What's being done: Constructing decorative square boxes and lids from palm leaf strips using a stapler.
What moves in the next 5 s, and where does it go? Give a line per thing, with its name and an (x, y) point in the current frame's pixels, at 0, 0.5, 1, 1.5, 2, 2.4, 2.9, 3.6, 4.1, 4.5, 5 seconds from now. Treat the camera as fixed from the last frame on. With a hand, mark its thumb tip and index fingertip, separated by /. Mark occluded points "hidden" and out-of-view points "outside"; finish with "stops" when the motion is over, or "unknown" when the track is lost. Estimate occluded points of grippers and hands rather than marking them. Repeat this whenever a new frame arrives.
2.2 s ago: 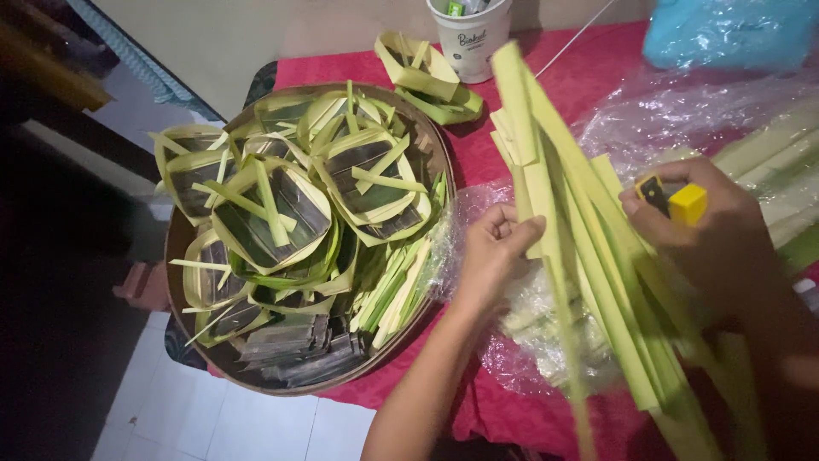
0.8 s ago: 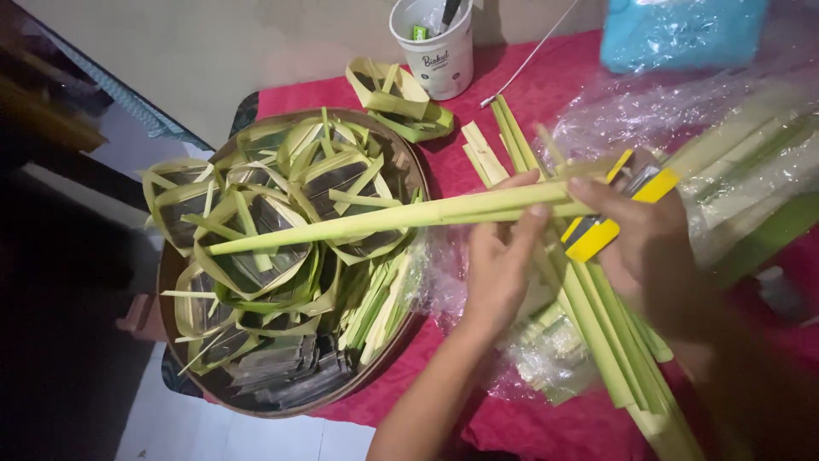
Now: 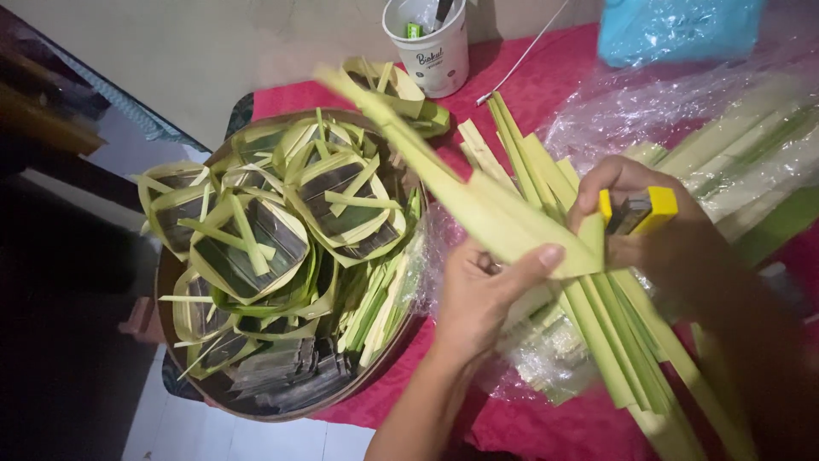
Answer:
yellow stapler: (640, 210) (568, 239) (550, 247) (534, 263) (559, 221) (560, 228) (569, 233) (551, 240) (537, 259) (535, 251) (559, 223)
pale palm leaf strip (box frame): (505, 220) (483, 223) (481, 233) (498, 232) (487, 224) (447, 226) (476, 226) (490, 230) (552, 227) (502, 223) (500, 229)
left hand: (553, 255)/(548, 236) (513, 253)/(518, 250) (505, 266)/(495, 251) (501, 266)/(500, 240) (513, 257)/(485, 216) (476, 230)/(483, 223) (501, 249)/(502, 239) (507, 263)/(506, 242) (502, 265)/(504, 246) (501, 259)/(501, 229) (507, 244)/(493, 208)
right hand: (585, 244)/(587, 214) (538, 265)/(541, 224) (530, 268)/(522, 218) (516, 289)/(518, 249) (531, 228)/(524, 218) (534, 248)/(546, 214) (528, 260)/(554, 211) (535, 276)/(544, 228) (527, 283)/(530, 244) (523, 273)/(518, 227) (536, 243)/(545, 203)

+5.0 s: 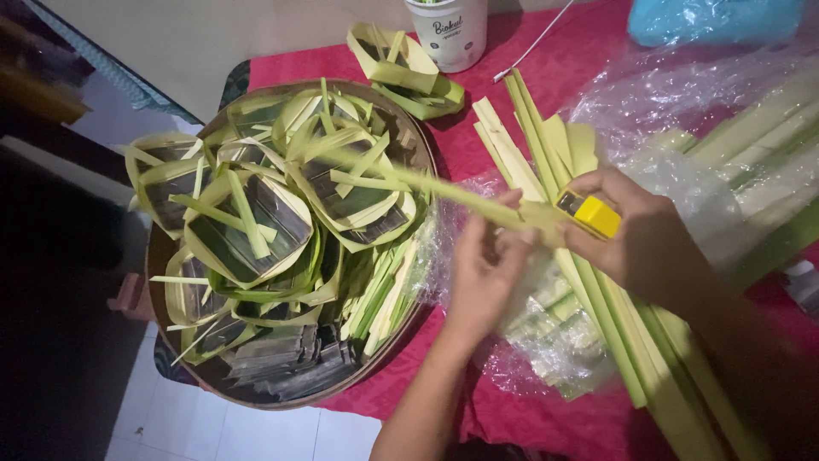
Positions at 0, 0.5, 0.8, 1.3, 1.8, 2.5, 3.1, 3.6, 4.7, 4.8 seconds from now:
yellow stapler: (590, 213) (588, 223) (582, 229) (580, 219) (565, 246) (588, 210) (582, 217) (579, 220) (560, 239) (561, 238)
pale palm leaf strip (box frame): (525, 218) (513, 219) (510, 207) (543, 193) (591, 229) (519, 216) (514, 220) (525, 185) (572, 170) (573, 170)
left hand: (535, 235)/(518, 195) (520, 229)/(522, 226) (521, 232)/(512, 222) (524, 241)/(529, 225) (531, 245)/(540, 226) (566, 256)/(525, 195) (491, 213)/(504, 210) (520, 230)/(510, 216) (524, 239)/(535, 218) (524, 238)/(535, 217)
right hand: (563, 234)/(575, 191) (551, 254)/(573, 195) (548, 261)/(568, 203) (560, 246)/(575, 198) (549, 272)/(554, 234) (552, 235)/(565, 202) (546, 237)/(569, 196) (541, 252)/(572, 191) (542, 260)/(547, 232) (543, 258)/(548, 235)

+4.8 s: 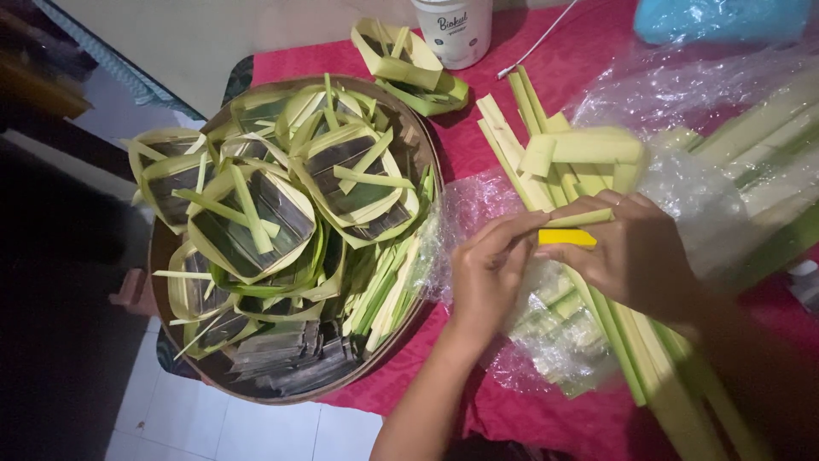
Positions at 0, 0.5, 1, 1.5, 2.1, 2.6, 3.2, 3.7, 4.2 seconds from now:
yellow stapler: (566, 236) (590, 226) (695, 197) (686, 209) (611, 228) (598, 223) (551, 247) (560, 250) (599, 219)
pale palm leaf strip (box frame): (578, 166) (539, 192) (576, 237) (564, 283) (566, 278) (566, 278) (562, 296) (550, 290) (530, 281)
left hand: (528, 235)/(540, 214) (531, 236)/(525, 209) (547, 258)/(487, 168) (505, 234)/(504, 185) (514, 236)/(522, 218) (507, 241)/(519, 225) (521, 252)/(525, 234) (496, 253)/(503, 225) (300, 353)/(286, 348)
right hand: (547, 256)/(552, 233) (562, 250)/(565, 211) (627, 208)/(654, 161) (626, 234)/(627, 200) (594, 229)/(586, 205) (586, 225)/(579, 213) (540, 277)/(539, 223) (538, 276)/(537, 219) (579, 255)/(582, 185)

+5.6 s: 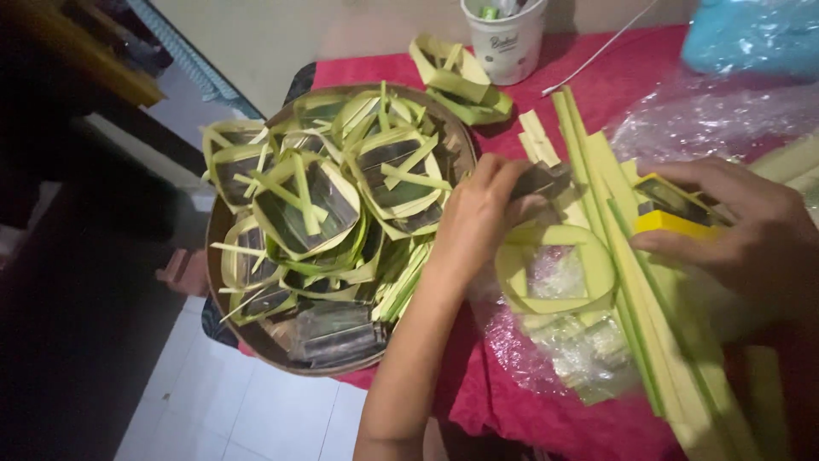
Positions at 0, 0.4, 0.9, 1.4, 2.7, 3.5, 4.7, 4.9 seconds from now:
yellow stapler: (674, 210) (677, 204) (664, 210) (660, 217) (407, 294) (493, 216) (604, 213) (581, 200)
stack of dark leaf squares: (540, 182) (542, 181) (536, 168) (509, 184) stops
dark leaf square (box base): hidden hidden (539, 178) (575, 212) (346, 254) (414, 263) (426, 259) (381, 257)
short green leaf strip: hidden hidden hidden hidden hidden (442, 271) (502, 196) (491, 210)
thin green leaf strip: hidden hidden hidden hidden hidden hidden (411, 248) (357, 248)
left hand: (537, 197)/(524, 162) (543, 188)/(537, 167) (535, 159)/(530, 155) (556, 219)/(547, 192) (327, 261)/(317, 234) (405, 265)/(405, 235) (402, 249)/(416, 254) (359, 245)/(371, 261)
right hand: (644, 251)/(642, 190) (644, 248)/(652, 201) (692, 157)/(628, 185) (608, 218)/(613, 181) (419, 278)/(386, 270) (462, 249)/(461, 213) (543, 207)/(568, 171) (520, 191)/(540, 165)

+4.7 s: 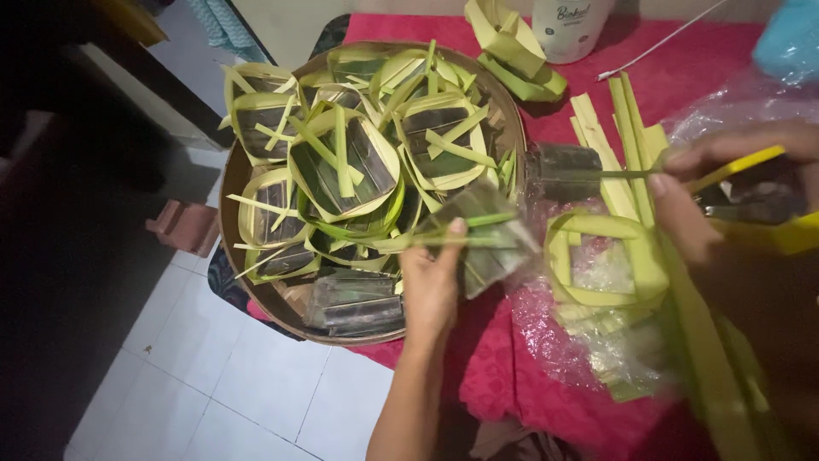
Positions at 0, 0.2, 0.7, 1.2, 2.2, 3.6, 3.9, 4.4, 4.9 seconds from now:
yellow stapler: (755, 205) (723, 188) (632, 202) (642, 197) (619, 242) (742, 207) outside (625, 286) (694, 182)
pale palm leaf strip (box frame): (604, 262) (604, 262) (604, 262) (604, 262) (604, 262) (612, 263) (608, 290) (617, 303) (611, 248)
dark leaf square (box base): (484, 238) (429, 230) (519, 249) (523, 247) (593, 251) (629, 237) (659, 241) (607, 307) (610, 197)
short green leaf strip: (614, 174) (595, 190) (539, 235) (538, 227) (608, 239) (639, 224) (687, 223) (582, 301) (623, 184)
thin green leaf strip: (467, 224) (403, 218) (491, 231) (518, 235) (572, 243) (622, 221) (679, 228) (606, 289) (613, 167)
narrow yellow-green leaf strip: (416, 241) (416, 256) (454, 319) stops
left hand: (459, 224)/(471, 231) (408, 215)/(415, 234) (506, 233)/(510, 240) (525, 241)/(529, 241) (585, 250)/(596, 247) (552, 235)/(541, 216) (562, 224)/(569, 210) (591, 205)/(587, 178) (578, 219)/(558, 196)
right hand: (667, 191)/(713, 152) (635, 171)/(678, 143) (560, 229)/(590, 174) (592, 221)/(617, 168) (601, 262)/(594, 245) (684, 228)/(709, 188) (734, 202)/(775, 144) (617, 280)/(584, 247) (638, 196)/(685, 157)

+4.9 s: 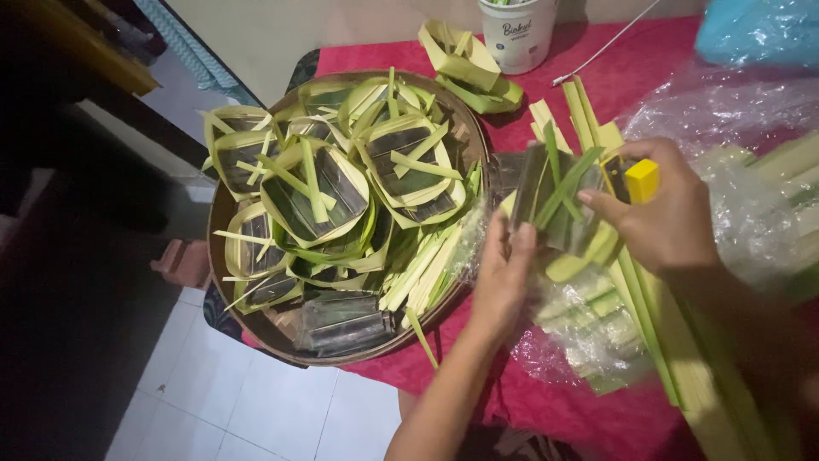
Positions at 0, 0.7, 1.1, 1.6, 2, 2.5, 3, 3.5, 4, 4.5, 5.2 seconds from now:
yellow stapler: (632, 181) (661, 187) (592, 205) (629, 194) (638, 194) (621, 181) (615, 217) (634, 192) (601, 245) (621, 229) (713, 174)
pale palm leaf strip (box frame): (563, 250) (553, 254) (542, 218) (544, 217) (547, 223) (543, 215) (559, 227) (547, 228) (564, 248) (557, 232) (482, 238)
dark leaf square (box base): (558, 201) (565, 211) (546, 235) (545, 220) (551, 222) (543, 216) (555, 242) (548, 229) (552, 235) (557, 240) (517, 250)
short green leaf strip: (568, 188) (580, 195) (547, 226) (544, 211) (550, 216) (535, 214) (538, 219) (540, 224) hidden hidden hidden
thin green leaf strip: (557, 173) (566, 184) (536, 217) (537, 203) (541, 209) (546, 209) (549, 218) (553, 227) hidden hidden hidden
left hand: (527, 225)/(514, 204) (490, 205)/(516, 196) (532, 220)/(511, 180) (520, 201)/(503, 172) (514, 206)/(519, 191) (523, 232)/(509, 188) (534, 256)/(549, 197) (508, 219)/(506, 202) (566, 245)/(573, 225) (536, 224)/(554, 162) (506, 187)/(559, 199)
right hand: (584, 198)/(621, 158) (613, 184)/(621, 154) (568, 224)/(584, 183) (579, 217)/(614, 171) (584, 213)/(616, 173) (619, 186)/(605, 171) (581, 231)/(578, 213) (594, 221)/(614, 158) (594, 266)/(589, 216) (592, 253)/(603, 196) (662, 220)/(674, 155)

